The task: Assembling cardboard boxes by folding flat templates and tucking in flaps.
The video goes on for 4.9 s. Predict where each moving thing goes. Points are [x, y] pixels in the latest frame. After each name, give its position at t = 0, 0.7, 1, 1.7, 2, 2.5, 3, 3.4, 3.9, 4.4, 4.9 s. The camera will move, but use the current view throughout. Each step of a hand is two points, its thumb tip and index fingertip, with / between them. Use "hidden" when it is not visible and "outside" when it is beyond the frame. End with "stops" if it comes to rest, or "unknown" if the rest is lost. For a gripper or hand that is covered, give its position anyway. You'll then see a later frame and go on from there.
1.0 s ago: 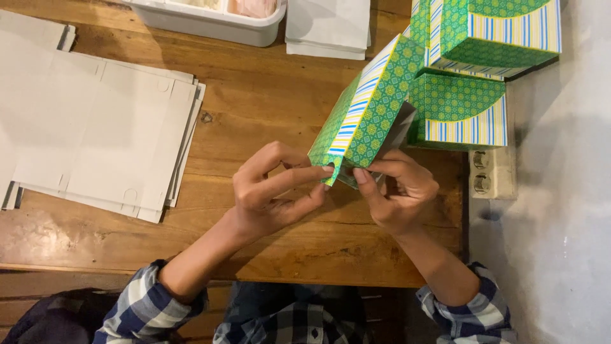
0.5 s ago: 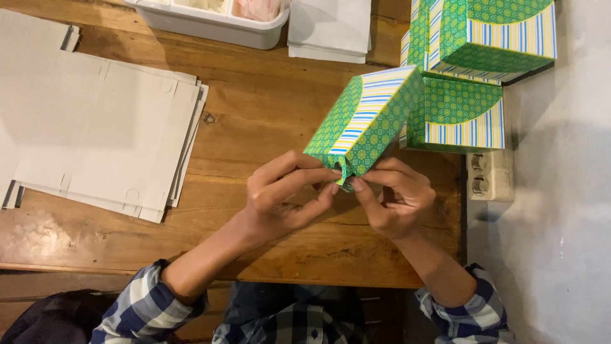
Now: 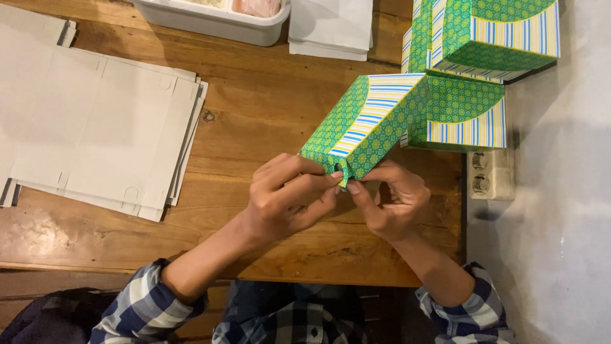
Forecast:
green patterned cardboard box: [363, 127] [366, 127] [364, 127] [363, 135] [332, 143] [338, 139] [336, 134] [330, 154] [356, 214] [444, 227] [457, 213]
left hand: [337, 180]/[335, 183] [339, 184]/[342, 184] [338, 185]/[342, 186] [306, 148]/[305, 150] [267, 116]/[269, 115] [302, 136]/[298, 96] [303, 123]/[298, 93] [298, 138]/[279, 94] [294, 147]/[299, 112] [367, 202]/[365, 170] [365, 194]/[363, 165]
right hand: [349, 182]/[358, 179] [363, 186]/[360, 180] [366, 195]/[354, 182] [351, 194]/[342, 177] [397, 168]/[449, 116] [399, 142]/[393, 137] [399, 150]/[446, 105] [347, 165]/[347, 157] [364, 210]/[361, 204] [457, 224]/[454, 215] [471, 212]/[468, 201]

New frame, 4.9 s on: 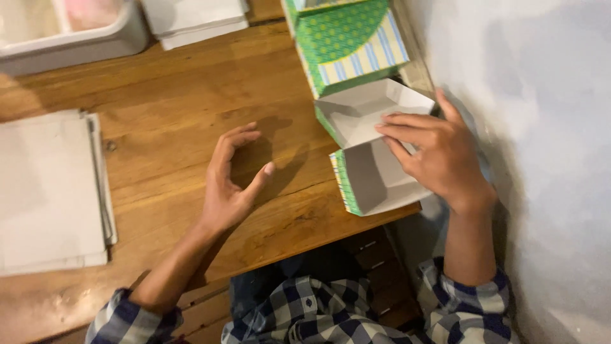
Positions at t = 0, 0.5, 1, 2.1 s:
left hand: [269, 164]/[259, 137] [202, 148]/[194, 130] [190, 155]/[185, 137] [165, 148]/[160, 134]
right hand: [385, 139]/[377, 130] [216, 148]/[202, 139] [188, 50]/[174, 41] [161, 36]/[155, 11]

